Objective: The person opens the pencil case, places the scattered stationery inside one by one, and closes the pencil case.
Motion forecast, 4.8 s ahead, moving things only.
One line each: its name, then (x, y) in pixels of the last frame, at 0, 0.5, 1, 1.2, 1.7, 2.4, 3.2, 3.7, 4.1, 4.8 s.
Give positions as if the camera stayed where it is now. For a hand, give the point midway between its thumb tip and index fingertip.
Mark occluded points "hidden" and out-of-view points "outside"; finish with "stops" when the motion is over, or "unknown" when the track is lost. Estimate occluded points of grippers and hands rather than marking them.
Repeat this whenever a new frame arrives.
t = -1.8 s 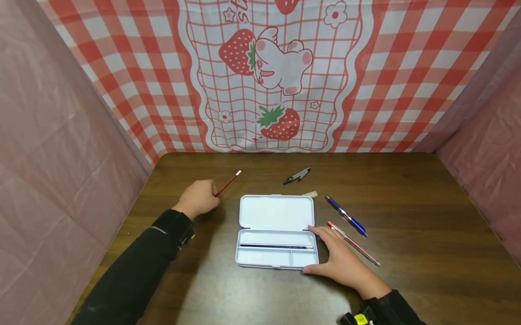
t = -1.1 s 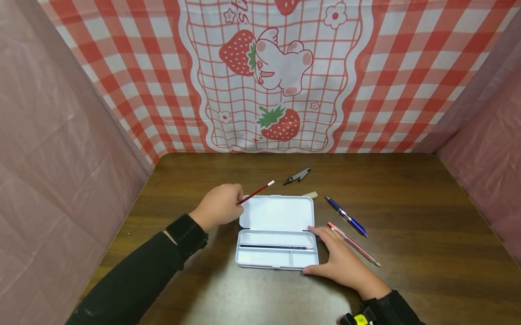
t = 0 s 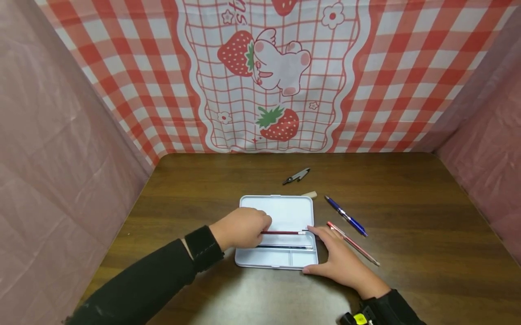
red pencil with white eraser tip: (273, 233) (276, 243) stops
left hand: (269, 233) (272, 243) (272, 243) (271, 241) (274, 242) (247, 237) stops
right hand: (309, 246) (308, 245) (308, 246) (308, 246) (308, 246) (308, 246) (310, 245) (336, 237) (358, 236) (354, 240)

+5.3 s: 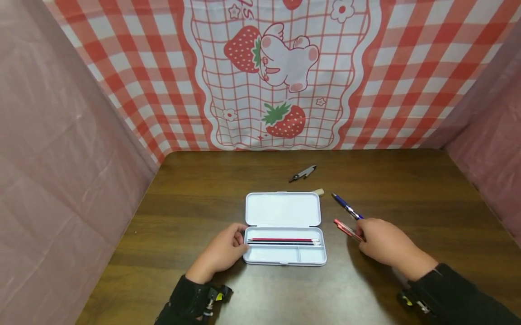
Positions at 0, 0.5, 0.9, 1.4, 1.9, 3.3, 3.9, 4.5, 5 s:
red pen: (358, 238) (351, 227) (332, 224) (307, 225) (290, 234) (278, 236) (282, 237) (288, 237) (288, 237)
right hand: (364, 240) (354, 233) (337, 229) (313, 228) (295, 236) (288, 240) (290, 239) (315, 220) (335, 218)

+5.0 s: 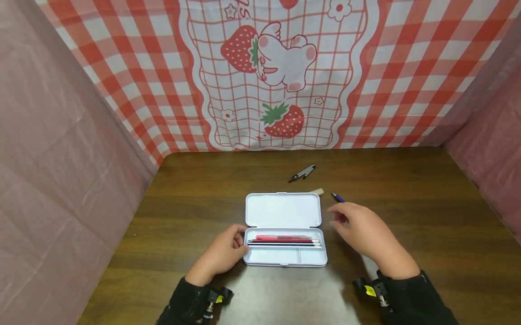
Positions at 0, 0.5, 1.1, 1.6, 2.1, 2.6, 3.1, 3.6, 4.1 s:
blue pen: (339, 200) (339, 200) (347, 209) (347, 211) (348, 209) (350, 209) (342, 208) (325, 209) (304, 219)
right hand: (335, 218) (357, 208) (361, 218) (360, 218) (362, 213) (362, 213) (353, 213) (339, 217) (321, 227)

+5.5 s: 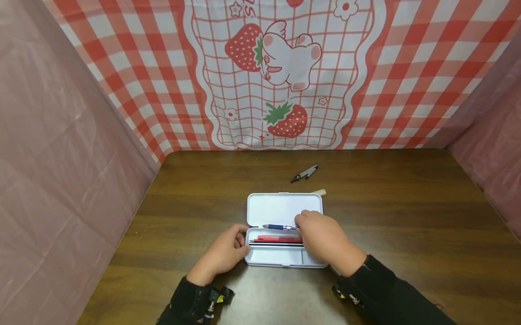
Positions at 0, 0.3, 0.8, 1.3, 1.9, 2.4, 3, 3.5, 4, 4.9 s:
right hand: (303, 230) (301, 233) (301, 232) (300, 233) (299, 232) (303, 230) (306, 231) (327, 215) (335, 212) (327, 193)

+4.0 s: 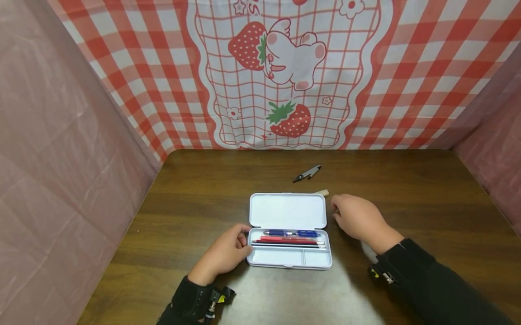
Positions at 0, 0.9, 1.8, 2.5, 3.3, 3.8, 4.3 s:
beige eraser: (323, 192) (323, 192) (321, 192) (323, 191) (333, 191) (331, 215) (314, 234)
right hand: (338, 213) (329, 194) (325, 191) (327, 191) (337, 192) (334, 216) (316, 234)

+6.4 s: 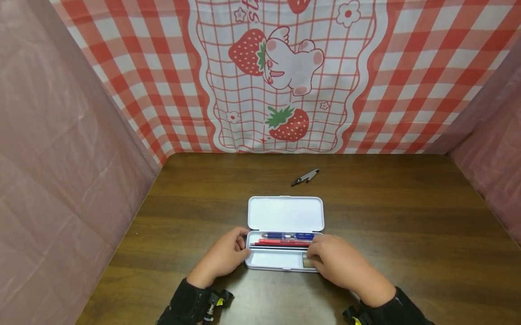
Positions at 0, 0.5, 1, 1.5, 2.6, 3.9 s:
right hand: (315, 260) (328, 233) (361, 218) (343, 201) (311, 182) (313, 187)

